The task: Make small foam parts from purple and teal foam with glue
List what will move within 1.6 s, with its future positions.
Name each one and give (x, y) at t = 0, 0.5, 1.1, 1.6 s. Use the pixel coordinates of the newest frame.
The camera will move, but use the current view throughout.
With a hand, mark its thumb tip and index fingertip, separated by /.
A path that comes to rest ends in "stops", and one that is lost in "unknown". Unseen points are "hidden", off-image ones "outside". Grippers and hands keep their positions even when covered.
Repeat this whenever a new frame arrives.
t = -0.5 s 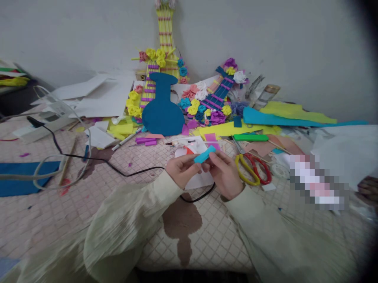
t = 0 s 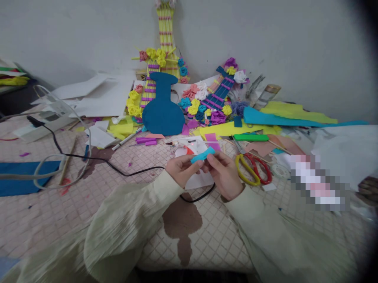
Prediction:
small teal foam piece: (203, 156) (205, 163) (202, 160) (191, 150)
left hand: (205, 163)/(206, 161) (203, 161)/(205, 164) (203, 163)/(200, 161) (192, 153)/(189, 154)

